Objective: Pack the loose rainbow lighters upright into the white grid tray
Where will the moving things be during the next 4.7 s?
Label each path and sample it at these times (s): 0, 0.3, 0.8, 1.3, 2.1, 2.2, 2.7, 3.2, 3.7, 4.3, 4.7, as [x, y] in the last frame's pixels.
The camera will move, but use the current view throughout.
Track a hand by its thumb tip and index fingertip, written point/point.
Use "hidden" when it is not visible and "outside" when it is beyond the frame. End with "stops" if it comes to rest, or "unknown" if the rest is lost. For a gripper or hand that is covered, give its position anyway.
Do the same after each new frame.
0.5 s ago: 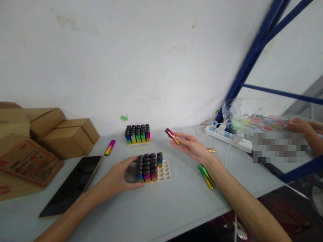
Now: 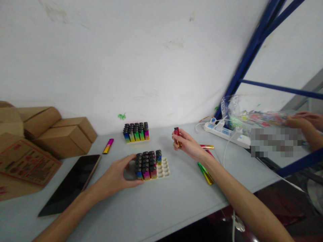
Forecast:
red and gold lighter: [178, 137] [185, 135] [183, 136] [184, 135] [168, 151] [166, 155] [161, 160] stops
green and gold lighter: [189, 147] [189, 147] [189, 147] [189, 147] [189, 147] [189, 147] [189, 147] [189, 147] [187, 142] [181, 143] [183, 139]
right hand: [172, 135]/[173, 136] [176, 131]/[180, 140] [174, 132]/[182, 143] [177, 134]/[181, 141] [167, 148]/[166, 145] [165, 153]/[165, 149] [161, 162]/[163, 156] [159, 163]/[163, 160] [178, 144]/[177, 142] [176, 140]/[174, 138] [173, 136]/[178, 143]

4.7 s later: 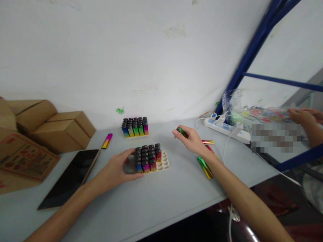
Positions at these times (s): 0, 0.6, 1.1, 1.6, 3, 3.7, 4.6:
green and gold lighter: [183, 133] [182, 133] [178, 136] [181, 135] [160, 155] stops
right hand: [172, 131]/[178, 138] [173, 132]/[182, 140] [168, 135]/[176, 143] [172, 133]/[179, 140] [159, 161]/[158, 145] [163, 156]/[158, 146] [200, 144]/[199, 142]

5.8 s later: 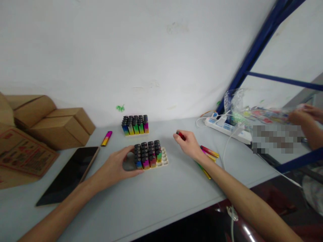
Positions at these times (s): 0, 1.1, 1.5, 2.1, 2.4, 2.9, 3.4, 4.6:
red and gold lighter: [181, 135] [168, 146] [160, 157] [159, 158] stops
red and gold lighter: [211, 152] [211, 152] [211, 152] [211, 152] [211, 152] [211, 149] [186, 139] [181, 127]
magenta and gold lighter: [208, 155] [208, 155] [208, 155] [208, 155] [208, 155] [201, 150] [178, 140] [182, 143]
green and gold lighter: [205, 172] [205, 172] [205, 172] [205, 172] [205, 172] [197, 159] [173, 146] [175, 151]
right hand: [173, 135]/[181, 142] [165, 147]/[160, 146] [160, 160]/[158, 152] [157, 166]/[154, 143] [190, 138]/[191, 134] [190, 161]/[190, 148] [168, 146]/[170, 137] [174, 127]/[178, 134]

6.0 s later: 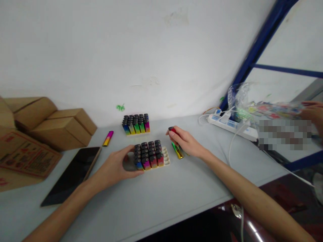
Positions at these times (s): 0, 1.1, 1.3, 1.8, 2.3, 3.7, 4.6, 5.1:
red and gold lighter: [173, 131] [164, 145] [163, 145] [163, 146] [163, 146] [163, 146] hidden hidden
magenta and gold lighter: hidden hidden hidden [183, 139] [182, 126] [170, 144] [164, 150] [163, 149]
blue and gold lighter: [185, 148] [185, 148] [185, 148] [185, 148] [185, 148] [185, 148] [182, 142] [181, 140]
right hand: [168, 134]/[168, 138] [162, 150]/[164, 149] [164, 151]/[163, 145] [180, 140]/[180, 138] [178, 124]/[178, 131] [167, 145]/[168, 146] [164, 154]/[168, 151] [179, 143]/[178, 142]

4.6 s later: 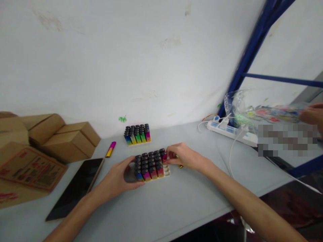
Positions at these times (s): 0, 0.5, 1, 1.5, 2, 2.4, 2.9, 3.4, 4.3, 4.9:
blue and gold lighter: [182, 151] [182, 148] [180, 137] [186, 137] [173, 150] [168, 157] [164, 158] stops
green and gold lighter: [180, 164] [180, 164] [180, 164] [180, 164] [180, 164] [180, 164] [180, 164] [180, 164] [182, 143] [181, 145]
right hand: [165, 164]/[169, 159] [179, 151]/[178, 150] [173, 137]/[176, 143] [177, 135]/[184, 143] [171, 150]/[168, 153] [167, 158]/[167, 149] [165, 158]/[167, 154] [171, 148]/[172, 148] [179, 131]/[184, 146] [177, 136]/[183, 148]

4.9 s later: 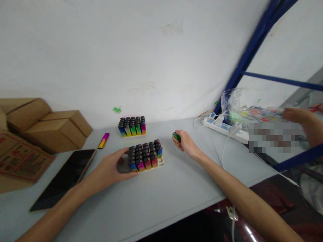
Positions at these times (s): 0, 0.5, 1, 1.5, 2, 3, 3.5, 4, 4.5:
green and gold lighter: [177, 138] [170, 139] [165, 155] [160, 156] [160, 155] [160, 155] [160, 155] hidden hidden
magenta and gold lighter: [103, 141] [103, 141] [103, 141] [103, 141] [103, 139] [106, 135] [150, 153] [167, 151] [168, 149]
left hand: [136, 172]/[134, 153] [137, 172]/[133, 154] [137, 173]/[134, 155] [137, 175]/[135, 152] [110, 138]/[106, 134] [111, 131]/[108, 129] [154, 150]/[150, 137] [166, 149]/[168, 140] [166, 147]/[163, 134]
right hand: [174, 130]/[178, 142] [169, 135]/[165, 138] [167, 152]/[169, 147] [161, 158]/[161, 149] [159, 162]/[163, 150] [165, 164]/[163, 146] [168, 144]/[165, 146] [169, 140]/[163, 160] [169, 134]/[166, 156]

